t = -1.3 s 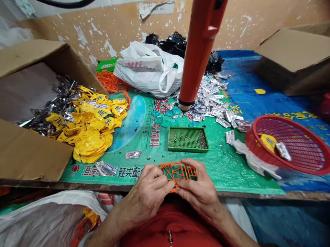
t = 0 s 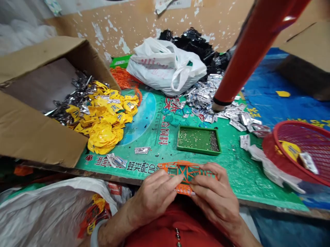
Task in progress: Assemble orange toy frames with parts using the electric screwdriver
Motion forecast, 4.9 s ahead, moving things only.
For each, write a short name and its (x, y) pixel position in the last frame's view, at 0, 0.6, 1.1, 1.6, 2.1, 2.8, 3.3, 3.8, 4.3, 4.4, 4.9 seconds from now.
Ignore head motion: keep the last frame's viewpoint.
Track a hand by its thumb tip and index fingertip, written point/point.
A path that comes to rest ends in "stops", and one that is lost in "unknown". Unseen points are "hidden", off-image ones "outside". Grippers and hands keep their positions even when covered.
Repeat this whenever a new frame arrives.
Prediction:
orange plastic lattice toy frame: (186, 175) (185, 177) (185, 178) (180, 187) (176, 192) (168, 178) (171, 177) (172, 176) stops
red electric screwdriver: (250, 47) (250, 47) (250, 47) (250, 47) (250, 47) (227, 37) (230, 77) (227, 82) (225, 84) (225, 83) (257, 61)
silver toy side panel: (192, 194) (188, 192) (186, 191) (180, 191) (176, 181) (169, 168) (173, 168) (173, 167) (175, 165) stops
left hand: (175, 188)/(184, 180) (176, 192)/(186, 178) (173, 192)/(188, 182) (180, 197)/(182, 208) (179, 191)/(186, 192) (174, 166)/(176, 174) (176, 166)/(178, 175) (176, 165)/(180, 172) (178, 164)/(180, 173) (180, 164)/(181, 173) (179, 165)/(183, 168)
right hand: (193, 189)/(189, 192) (198, 192)/(193, 190) (190, 191)/(188, 191) (177, 198)/(184, 193) (176, 182)/(180, 166) (186, 75)/(201, 61) (192, 97)/(200, 96) (192, 100)/(199, 100) (190, 102)/(198, 102) (190, 101)/(198, 101) (201, 95)/(208, 91)

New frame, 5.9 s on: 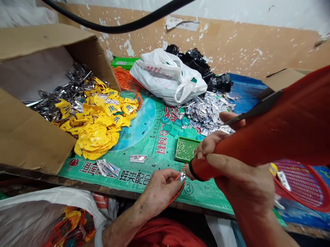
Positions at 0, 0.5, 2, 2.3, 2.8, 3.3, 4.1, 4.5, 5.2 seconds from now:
orange plastic lattice toy frame: (177, 191) (175, 193) (175, 190) (176, 190) (176, 191) (177, 188) (181, 183) (182, 187) (184, 186)
red electric screwdriver: (268, 137) (267, 141) (239, 109) (238, 110) (235, 111) (275, 131) (282, 163) (276, 174) (273, 180)
silver toy side panel: (181, 178) (179, 178) (178, 177) (179, 177) (180, 178) (181, 176) (188, 190) (186, 185) (190, 188)
left hand: (188, 181)/(186, 186) (184, 182)/(184, 187) (183, 179)/(187, 182) (184, 180)/(186, 184) (185, 180)/(188, 185) (186, 178)/(190, 182) (184, 203)/(186, 204) (187, 192)/(186, 202) (190, 195)/(191, 203)
right hand: (205, 155)/(217, 150) (200, 159)/(211, 154) (203, 118)/(209, 120) (203, 118)/(210, 120) (203, 118)/(208, 120) (239, 138)/(254, 117) (277, 176)/(284, 127) (279, 188)/(287, 135) (288, 193)/(285, 132)

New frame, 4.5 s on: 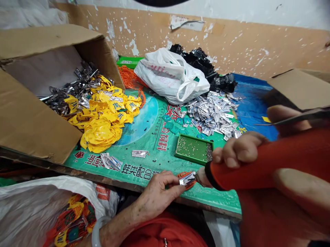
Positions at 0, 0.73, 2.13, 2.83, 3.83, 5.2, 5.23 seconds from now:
red electric screwdriver: (276, 161) (271, 166) (280, 164) hidden hidden (263, 86) (263, 86)
silver toy side panel: (187, 179) (191, 182) (192, 183) (189, 183) (191, 180) (176, 168) (174, 167)
left hand: (188, 185)/(187, 196) (191, 189)/(191, 197) (194, 191)/(190, 198) (192, 189)/(191, 199) (190, 188)/(186, 198) (171, 169)/(181, 164) (170, 168)/(179, 161)
right hand: (277, 169)/(287, 121) (286, 174)/(286, 118) (268, 180)/(267, 123) (227, 178)/(245, 126) (274, 182)/(295, 122) unknown

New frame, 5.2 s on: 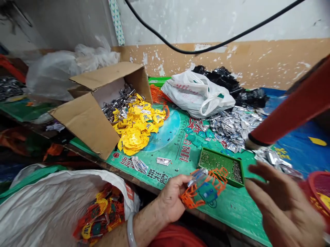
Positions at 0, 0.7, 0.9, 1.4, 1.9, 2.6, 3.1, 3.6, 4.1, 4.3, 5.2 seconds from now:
orange plastic lattice toy frame: (205, 189) (200, 188) (192, 190) (157, 196) (152, 171) (177, 169) (188, 167) (194, 171) (198, 180) (196, 179) (196, 182)
silver toy side panel: (197, 178) hidden hidden hidden hidden hidden (188, 159) (190, 159) (194, 165) (193, 166) (192, 168)
silver toy side panel: (164, 161) (164, 161) (164, 161) (162, 161) (173, 166) (185, 179) (191, 179) (198, 184) (199, 197) (197, 197) (195, 198)
left hand: (193, 178)/(203, 174) (192, 178)/(196, 169) (188, 177)/(191, 170) (153, 185)/(157, 178) (152, 166)/(152, 162) (176, 167)/(176, 170) (191, 187)/(199, 180) (195, 188)/(201, 181) (191, 195)/(201, 192) (188, 194)/(198, 192) (187, 195)/(196, 194)
right hand: (238, 182)/(242, 167) (196, 182)/(191, 169) (191, 175)/(184, 168) (165, 166)/(162, 164) (174, 167)/(175, 166) (188, 182)/(181, 179) (196, 181)/(189, 178) (209, 186)/(205, 183) (215, 198)/(209, 195) (213, 197)/(207, 196) (210, 199)/(205, 198)

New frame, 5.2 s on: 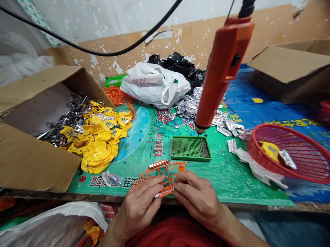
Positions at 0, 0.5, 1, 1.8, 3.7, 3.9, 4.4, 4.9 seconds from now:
orange plastic lattice toy frame: (163, 178) (165, 181) (168, 177) (164, 177) (159, 184) (163, 182) (165, 182) (170, 180)
red electric screwdriver: (222, 72) (222, 72) (222, 72) (222, 72) (222, 72) (216, 58) (203, 95) (208, 99)
silver toy side panel: (158, 165) (163, 168) (168, 164) (165, 163) hidden hidden hidden hidden
silver toy side panel: (164, 193) hidden hidden hidden (160, 179) (163, 178) (164, 179) (170, 179)
left hand: (158, 194)/(166, 189) (159, 197)/(169, 191) (159, 196)/(165, 191) (153, 194)/(160, 193) (160, 184)/(163, 189) (162, 184)/(164, 191) (165, 182)/(168, 191) (172, 180)/(172, 193)
right hand: (176, 189)/(172, 191) (178, 192)/(172, 192) (180, 188)/(172, 187) (176, 187)/(169, 187) (206, 114)/(231, 86) (187, 91)/(197, 74) (177, 116)/(184, 114) (181, 116)/(188, 115)

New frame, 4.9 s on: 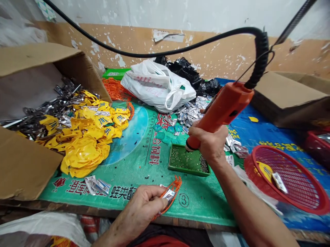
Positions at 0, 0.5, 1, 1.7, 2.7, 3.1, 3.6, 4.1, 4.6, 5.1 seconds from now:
orange plastic lattice toy frame: (168, 197) (169, 196) (170, 197) (170, 197) (170, 199) (170, 198) (170, 201) (168, 201) (163, 197) (157, 190)
red electric screwdriver: (220, 114) (218, 115) (218, 115) (220, 116) (234, 166) (233, 169) (241, 173) (278, 155) (228, 117) (224, 118)
silver toy side panel: (168, 196) (168, 195) (170, 195) (170, 195) (171, 197) (171, 197) (171, 197) (169, 196) (161, 191) (155, 188)
left hand: (171, 198)/(170, 213) (170, 199)/(167, 213) (171, 198)/(167, 213) (172, 199)/(175, 211) (173, 204)/(169, 214) (174, 204)/(169, 213) (174, 206)/(173, 211) (174, 199)/(174, 206) (163, 191)/(163, 196) (164, 189)/(162, 188)
right hand: (190, 127)/(197, 127) (189, 128)/(195, 129) (188, 128)/(196, 128) (190, 128)/(196, 128) (187, 186)/(200, 135) (185, 189)/(192, 162) (176, 192)/(190, 161) (208, 168)/(224, 134) (194, 131)/(199, 132) (191, 131)/(196, 131)

